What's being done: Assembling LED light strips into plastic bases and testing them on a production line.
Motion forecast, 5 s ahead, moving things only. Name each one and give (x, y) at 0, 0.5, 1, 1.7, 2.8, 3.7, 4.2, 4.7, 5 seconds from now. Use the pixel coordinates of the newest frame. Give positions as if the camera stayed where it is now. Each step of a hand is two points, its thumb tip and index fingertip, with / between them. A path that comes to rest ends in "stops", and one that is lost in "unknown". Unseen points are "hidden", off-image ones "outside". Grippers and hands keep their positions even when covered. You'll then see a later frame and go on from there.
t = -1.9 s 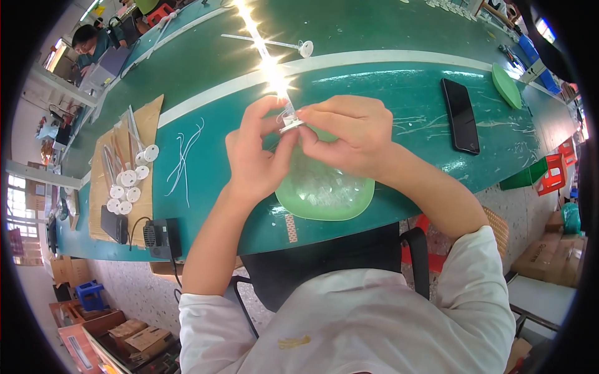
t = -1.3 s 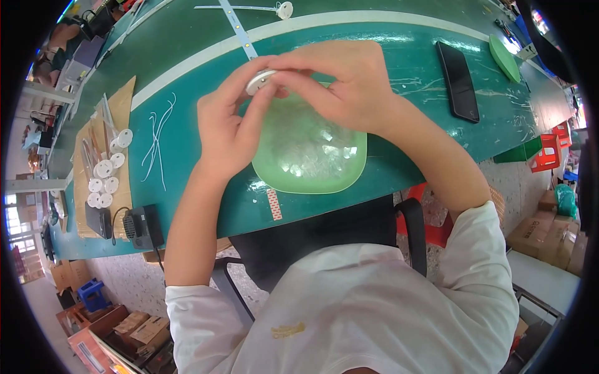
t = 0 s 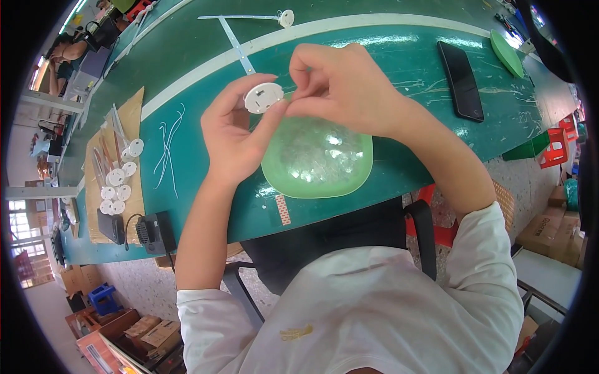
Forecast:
LED strip with round white base: (246, 64) (229, 58) (212, 69) (195, 101) hidden (117, 117) stops
left hand: (282, 106)/(270, 77) (267, 98)/(248, 72) (254, 98)/(254, 56) (269, 105)/(255, 68) (159, 101)/(159, 106) (316, 143)/(335, 122) (297, 105)/(305, 103) (236, 71)/(240, 69) (234, 58)/(235, 59)
right hand: (296, 108)/(310, 85) (287, 95)/(286, 93) (295, 89)/(292, 84) (295, 97)/(285, 87) (302, 141)/(305, 137) (296, 188)/(308, 181) (289, 187)/(303, 177) (282, 177)/(294, 178) (295, 162)/(303, 164)

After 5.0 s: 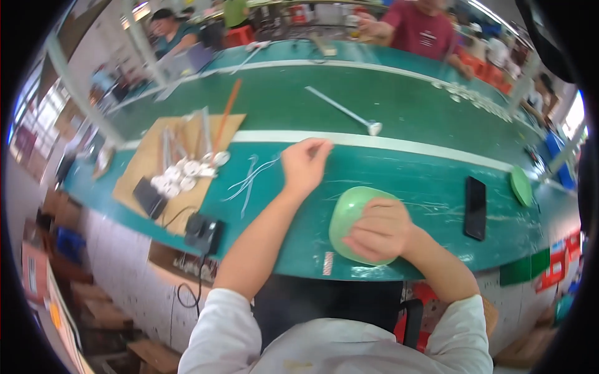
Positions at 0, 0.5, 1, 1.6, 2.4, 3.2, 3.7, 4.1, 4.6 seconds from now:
LED strip with round white base: (222, 127) (222, 127) (222, 127) (222, 127) (222, 127) (222, 127) (208, 140) (200, 144) (211, 139)
small bunch of LED strips with white bases: (204, 146) (204, 146) (204, 146) (204, 146) (204, 146) (204, 146) (204, 146) (195, 154) (213, 150)
left hand: (328, 144)/(327, 144) (334, 151)/(331, 152) (331, 161)/(320, 171) (332, 165)/(322, 173) (271, 126)/(261, 115) (155, 121)/(149, 129) (173, 158)/(164, 171) (190, 150)/(182, 165) (185, 152)/(172, 162)
right hand: (351, 232)/(359, 234) (346, 228)/(351, 231) (341, 230)/(350, 231) (340, 233)/(349, 233) (338, 235)/(348, 236) (229, 143)/(243, 139) (189, 148)/(204, 141) (194, 165)/(206, 156) (213, 159)/(220, 156)

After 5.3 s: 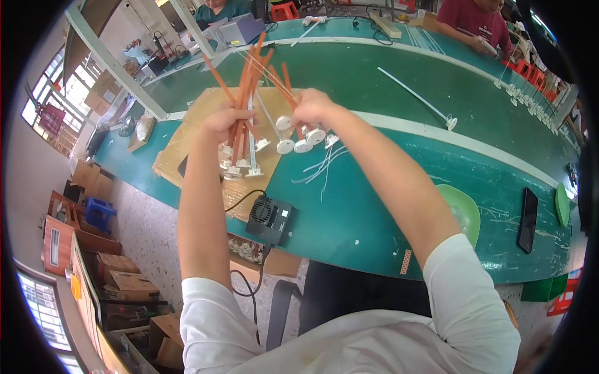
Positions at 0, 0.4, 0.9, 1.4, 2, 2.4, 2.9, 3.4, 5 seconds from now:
large bundle of LED strips with white bases: (243, 114) (196, 109) (192, 80) (411, 88) (438, 103) (440, 105) (448, 103) (442, 108) (447, 104)
small bunch of LED strips with white bases: (292, 108) (319, 101) (299, 101) (316, 101) stops
left hand: (252, 110)/(252, 109) (207, 102)/(205, 99) (213, 66)/(213, 58) (413, 83)/(411, 80) (431, 113)/(430, 98) (425, 113)/(422, 99) (434, 98)/(427, 94) (440, 96)/(436, 85) (405, 127)/(402, 122)
right hand: (294, 121)/(297, 112) (307, 108)/(314, 98) (290, 91)/(296, 79) (411, 131)/(402, 86) (424, 120)/(421, 104) (446, 112)/(446, 106) (451, 105)/(448, 100) (425, 123)/(418, 87) (425, 104)/(432, 80)

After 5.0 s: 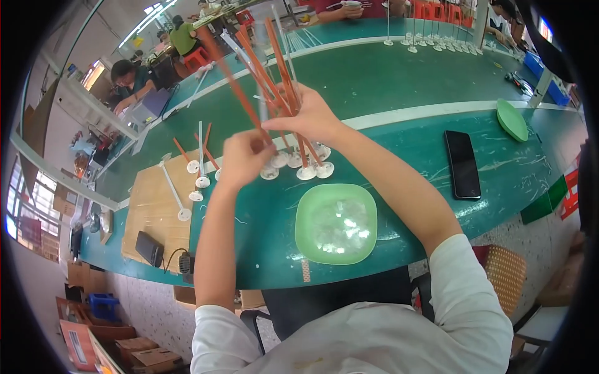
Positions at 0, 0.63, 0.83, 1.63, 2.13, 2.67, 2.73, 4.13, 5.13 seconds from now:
large bundle of LED strips with white bases: (283, 112) (282, 109) (262, 103) (257, 124) (251, 98) (322, 70) (340, 58) (304, 85) (309, 93)
left hand: (270, 148)/(268, 144) (303, 102)/(292, 80) (269, 79)/(266, 72) (256, 61)/(256, 69) (236, 53)/(250, 67) (293, 90)/(257, 59) (278, 76)/(254, 61) (312, 95)/(319, 95) (314, 93)/(310, 117)
right hand: (271, 121)/(277, 92) (244, 106)/(256, 80) (216, 101)/(230, 65) (182, 102)/(214, 52) (267, 138)/(246, 94) (305, 33)/(302, 44) (347, 12)/(337, 27) (287, 53)/(297, 76) (326, 20)/(313, 37)

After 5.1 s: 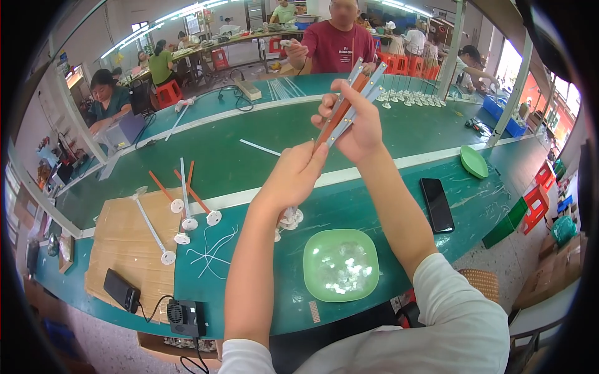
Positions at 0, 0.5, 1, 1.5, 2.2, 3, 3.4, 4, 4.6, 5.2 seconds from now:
large bundle of LED strips with white bases: (323, 145) (322, 154) (325, 154) (331, 149) (339, 200) (361, 212) (417, 225) (395, 200) (284, 140) (292, 144)
white twist tie: hidden hidden hidden hidden (215, 248) (217, 243) (213, 249) (249, 203) (318, 124) (318, 129)
left hand: (326, 145)/(318, 167) (328, 152)/(320, 160) (334, 152)/(330, 157) (343, 151)/(335, 151) (412, 208)/(399, 197) (428, 219)/(416, 201) (438, 238)/(412, 232) (398, 212)/(399, 200) (283, 123)/(293, 111) (307, 120)/(305, 121)
right hand: (348, 80)/(336, 93) (389, 69)/(363, 96) (387, 69)/(369, 98) (400, 70)/(385, 98) (256, 200)/(253, 193) (236, 240)/(235, 242) (224, 251)/(228, 256) (264, 196)/(260, 193) (319, 121)/(314, 111) (325, 127)/(317, 110)

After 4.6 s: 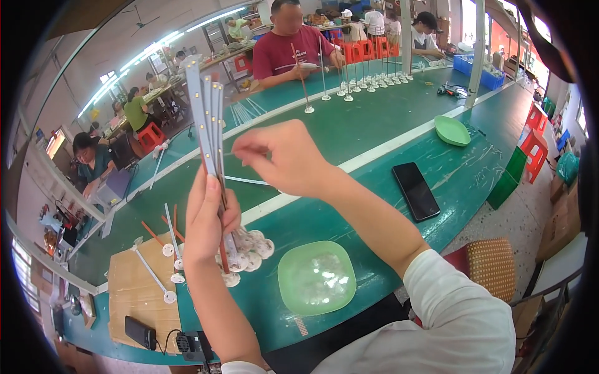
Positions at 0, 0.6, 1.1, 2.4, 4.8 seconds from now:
large bundle of LED strips with white bases: (218, 182) (233, 180) (244, 183) (232, 180) (244, 192)
white twist tie: (241, 159) (237, 166) (274, 156) hidden (291, 144)
left hand: (208, 170)/(223, 151) (235, 156)/(239, 154) (261, 171)/(249, 156) (262, 155)/(252, 144) (255, 166)/(254, 165)
right hand: (243, 154)/(237, 147) (248, 160)/(234, 148) (275, 139)/(255, 134) (235, 133)/(262, 101) (294, 122)/(286, 113)

